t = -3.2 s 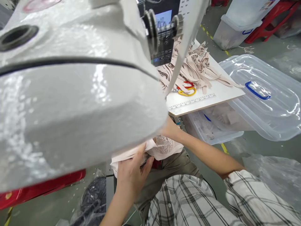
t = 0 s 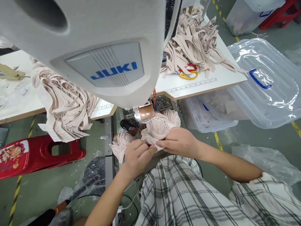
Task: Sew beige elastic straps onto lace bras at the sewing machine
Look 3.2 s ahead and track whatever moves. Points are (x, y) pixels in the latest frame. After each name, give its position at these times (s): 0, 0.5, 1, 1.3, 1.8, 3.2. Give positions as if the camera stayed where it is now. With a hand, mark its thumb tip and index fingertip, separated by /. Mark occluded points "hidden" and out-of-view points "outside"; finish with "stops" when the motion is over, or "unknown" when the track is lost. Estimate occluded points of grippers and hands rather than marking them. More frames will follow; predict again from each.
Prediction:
beige lace bra: (158, 131) (174, 142) (163, 127) (171, 124) stops
beige lace bra: (120, 147) (120, 147) (120, 147) (118, 148) (149, 156) (161, 150)
left hand: (152, 145)/(156, 149) (147, 144)/(147, 136) (146, 140)/(145, 132) (109, 151)/(111, 158) (141, 147)/(142, 146) (158, 132)/(162, 126)

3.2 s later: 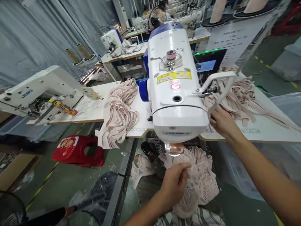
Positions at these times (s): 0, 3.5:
beige lace bra: (187, 191) (190, 180)
left hand: (186, 170)/(191, 165) (190, 187)/(183, 188)
right hand: (206, 108)/(209, 117) (195, 211)/(196, 199)

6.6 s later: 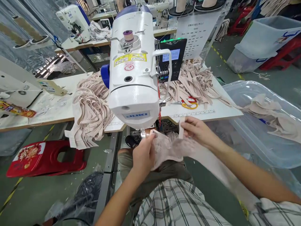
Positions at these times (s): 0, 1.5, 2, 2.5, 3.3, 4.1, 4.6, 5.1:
beige lace bra: (172, 148) (142, 162) (143, 161) (160, 145) (159, 139) (161, 141) (166, 143) (162, 140)
left hand: (151, 144)/(156, 136) (148, 137)/(151, 133) (147, 138)/(151, 133) (147, 139)/(151, 135) (142, 136)/(146, 135) (159, 144)/(155, 133) (156, 143)/(156, 131) (151, 141)/(148, 132)

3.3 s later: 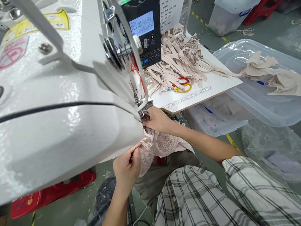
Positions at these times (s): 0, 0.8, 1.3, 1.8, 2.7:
beige lace bra: (158, 144) (160, 147) (167, 147) (161, 143) (160, 147)
left hand: (135, 149)/(140, 143) (159, 150)/(150, 139) (155, 149)/(151, 136) (148, 150)/(142, 140) (137, 140)/(135, 144)

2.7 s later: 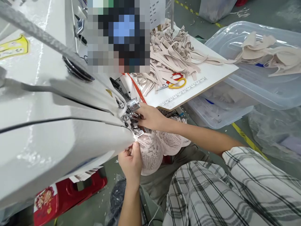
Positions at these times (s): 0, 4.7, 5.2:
beige lace bra: (158, 146) (156, 198) (164, 180)
left hand: (135, 142)/(134, 146) (140, 184)/(144, 183) (150, 175)/(156, 173)
right hand: (135, 119)/(133, 119) (142, 193)/(146, 187) (156, 172)/(162, 176)

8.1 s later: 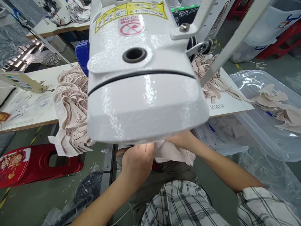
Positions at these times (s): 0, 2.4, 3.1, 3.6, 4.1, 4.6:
beige lace bra: (168, 152) hidden hidden (177, 174) (173, 178) (166, 183)
beige elastic strap: hidden hidden hidden (156, 168) (153, 169) (151, 174)
red and yellow scissors: (197, 99) (197, 99) (197, 99) (197, 99) (192, 113) (170, 167)

